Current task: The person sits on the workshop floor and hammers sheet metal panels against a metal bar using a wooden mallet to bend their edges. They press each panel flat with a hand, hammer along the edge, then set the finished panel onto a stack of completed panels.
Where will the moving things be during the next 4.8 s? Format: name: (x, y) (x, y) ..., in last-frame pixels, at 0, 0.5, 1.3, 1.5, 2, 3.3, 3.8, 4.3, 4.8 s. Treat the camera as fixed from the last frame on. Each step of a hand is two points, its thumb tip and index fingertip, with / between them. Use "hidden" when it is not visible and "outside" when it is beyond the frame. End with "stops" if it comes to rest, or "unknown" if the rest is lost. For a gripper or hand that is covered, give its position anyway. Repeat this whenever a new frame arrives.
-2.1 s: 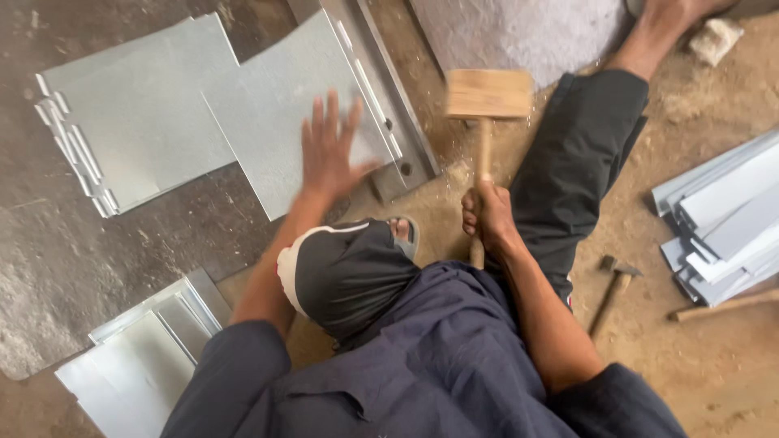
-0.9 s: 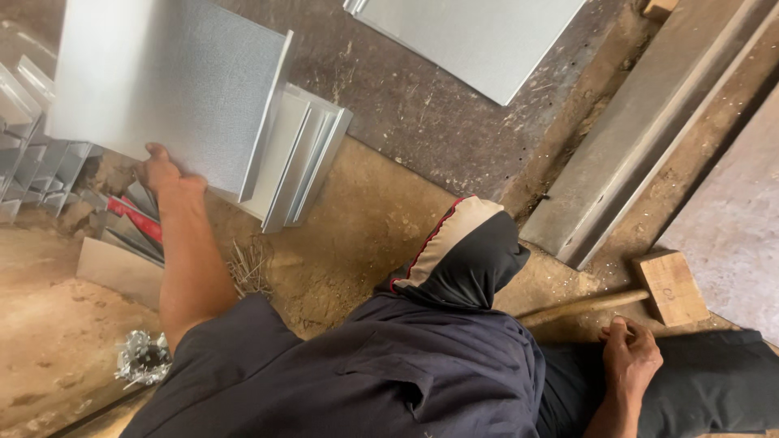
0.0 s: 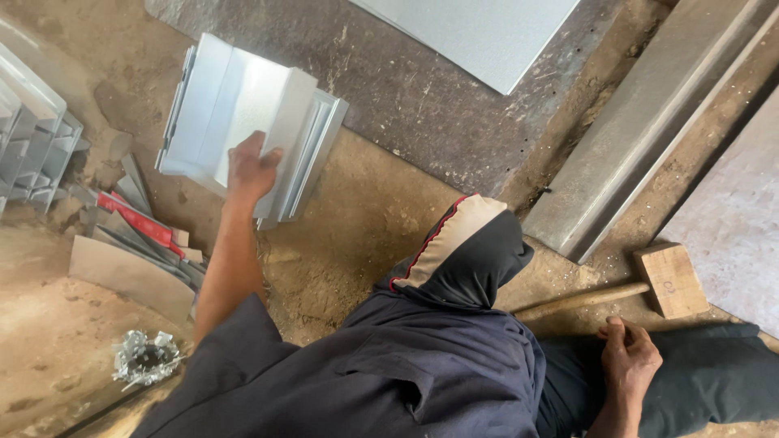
galvanized sheet metal panel: (237, 122) (223, 128) (285, 142) stops
galvanized sheet metal panel: (477, 27) (477, 27) (477, 27) outside (593, 8) (563, 132) (573, 102) (573, 99) (586, 93)
left hand: (280, 148)/(266, 139) (278, 150)/(271, 153) (451, 100)/(450, 76) (534, 85)/(547, 47) (632, 100)/(687, 56) (501, 199)/(504, 209) (647, 177)/(656, 117) (665, 182)/(667, 96) (636, 156)/(659, 100)
right hand: (615, 319)/(613, 323) (614, 315)/(613, 316) (615, 319)/(609, 320) (622, 354)/(617, 351) (620, 319)/(614, 317) (615, 223)/(598, 229) (615, 221)/(599, 223) (610, 224)/(596, 225) (669, 118)/(675, 115)

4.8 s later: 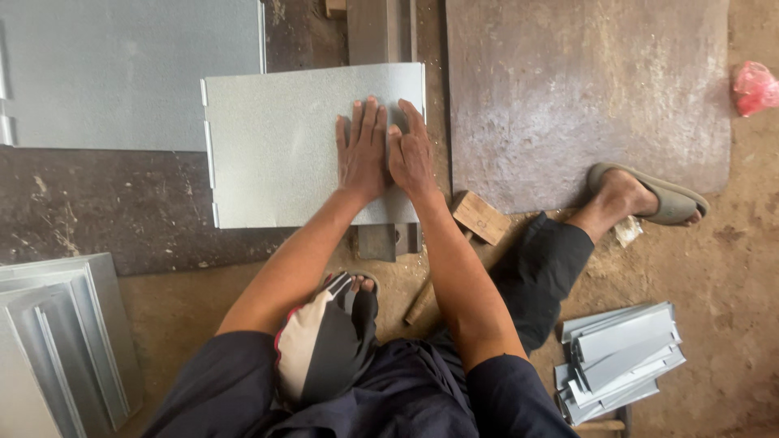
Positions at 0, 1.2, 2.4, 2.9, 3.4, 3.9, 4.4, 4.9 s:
wooden mallet: (472, 229) (470, 235) (421, 250) (420, 251) (434, 230) (416, 195) (422, 171) (474, 166)
galvanized sheet metal panel: (316, 146) (311, 149) hidden (307, 165) (302, 162) (298, 148) stops
left hand: (395, 150)/(380, 103) (364, 184)/(409, 144) unknown
right hand: (391, 124)/(394, 118) (439, 258)/(454, 257) (422, 308)/(425, 315) (423, 314)/(427, 320) (427, 284)/(429, 279) (423, 267)/(424, 277) (429, 241)/(431, 259) (431, 240)/(425, 244)

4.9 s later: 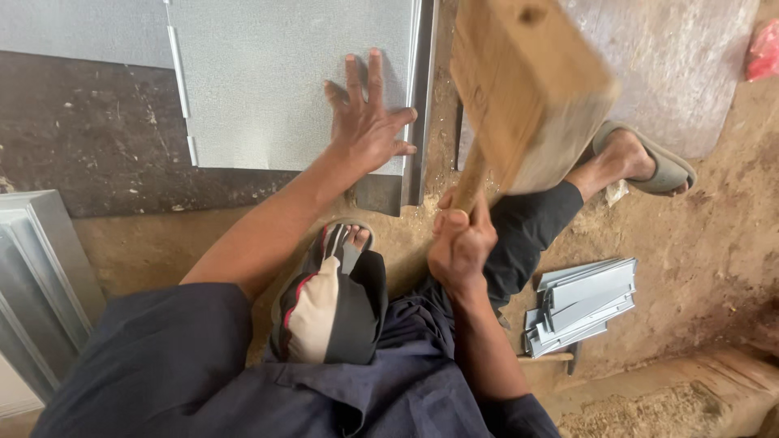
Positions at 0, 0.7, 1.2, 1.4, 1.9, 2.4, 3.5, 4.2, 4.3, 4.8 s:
wooden mallet: (511, 122) (429, 47) (487, 27) (497, 2) (508, 70) (465, 53) (482, 65) (457, 150) (497, 166) (501, 197)
galvanized sheet metal panel: (296, 75) (290, 68) (294, 70) (295, 72) (303, 72) (314, 67) (321, 73) (315, 67) stops
left hand: (413, 153)/(413, 113) (411, 153)/(410, 113) (412, 154)/(413, 111) (413, 154)/(412, 110) (413, 133)/(408, 97) (407, 133)/(399, 100) (374, 146)/(381, 52) (365, 143)/(376, 54) (366, 140)/(378, 52) (369, 137)/(384, 50)
right hand: (450, 201)/(440, 202) (437, 153)/(435, 177) (449, 125)/(447, 144) (457, 119)/(449, 133) (467, 146)/(444, 169) (437, 135)/(421, 157) (438, 140)/(423, 163) (431, 211)/(419, 234) (444, 218)/(426, 239) (444, 245)/(425, 264)

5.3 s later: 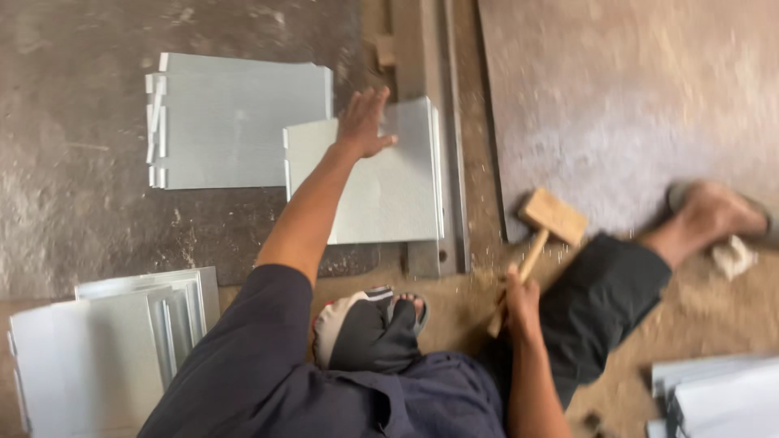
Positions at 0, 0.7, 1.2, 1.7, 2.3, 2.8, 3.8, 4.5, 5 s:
galvanized sheet metal panel: (365, 176) (330, 147) (399, 192) (395, 206) (380, 203) (378, 181) (377, 182) (364, 179) (369, 184)
left hand: (403, 142)/(390, 83) (253, 144)/(251, 141) (359, 241)/(363, 236) (355, 256)/(357, 252) (346, 250)/(354, 243) (399, 268)/(404, 259) (450, 187)/(421, 140) (426, 179)/(417, 149) (421, 212)/(456, 168)
right hand: (514, 266)/(502, 279) (508, 265)/(505, 259) (477, 245)/(471, 253) (471, 248)/(463, 258) (454, 250)/(451, 254) (453, 244)/(451, 249) (445, 194)/(453, 177) (444, 166)/(437, 147) (499, 272)/(515, 278)

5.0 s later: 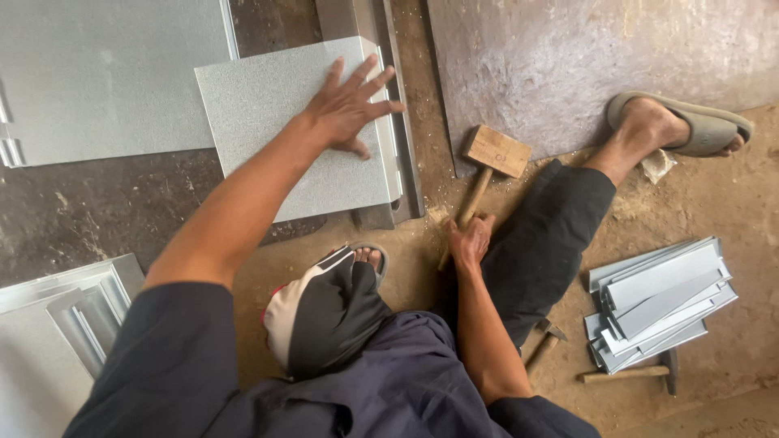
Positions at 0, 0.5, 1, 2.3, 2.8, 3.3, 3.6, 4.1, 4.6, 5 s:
wooden mallet: (491, 167) (440, 179) (454, 225) (444, 198) (454, 172) (489, 152) (489, 124) (399, 102) (478, 97) (387, 70)
galvanized sheet metal panel: (302, 131) (303, 140) (313, 164) (305, 144) (305, 138) (301, 137) (296, 124) stops
left hand: (365, 157)/(397, 103) (354, 166)/(385, 126) (353, 182)/(384, 142) (356, 147)/(390, 109) (350, 127)/(386, 86) (349, 118)/(388, 76) (368, 96)/(379, 40) (396, 167)/(386, 133) stops
right hand: (451, 209)/(467, 212) (439, 250)/(439, 262) (438, 272)/(441, 280) (433, 258)/(432, 262) (426, 228)/(430, 236) (429, 203)/(431, 218) (451, 198)/(445, 228) (415, 189)/(419, 199) (421, 172)/(426, 184) (411, 162)/(416, 170)

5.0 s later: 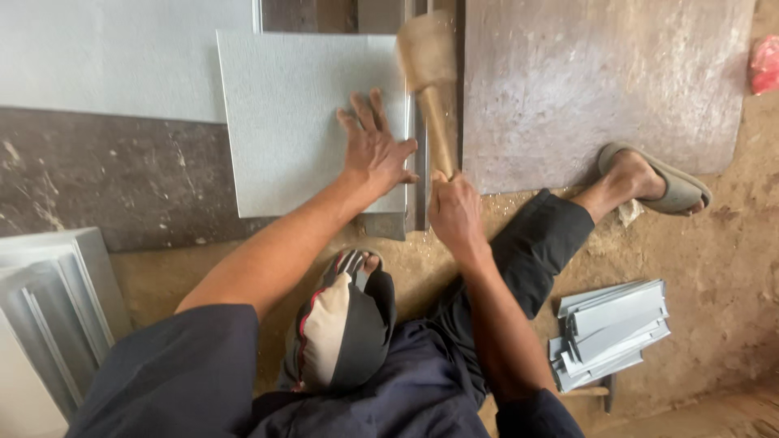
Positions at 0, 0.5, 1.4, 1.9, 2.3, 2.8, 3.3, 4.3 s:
wooden mallet: (427, 85) (539, 93) (508, 120) (521, 112) (445, 88) (444, 101) (448, 122) (489, 164)
left hand: (415, 180)/(409, 142) (413, 180)/(409, 142) (409, 183)/(402, 152) (410, 182)/(403, 151) (407, 183)/(403, 149) (405, 182)/(402, 149) (406, 182)/(403, 148) (362, 127)/(397, 85)
right hand: (441, 183)/(441, 190) (454, 163)/(449, 174) (458, 189)/(440, 206) (463, 172)/(442, 192) (450, 158)/(435, 183) (446, 167)/(430, 193) (455, 189)/(438, 211) (455, 230)/(440, 239)

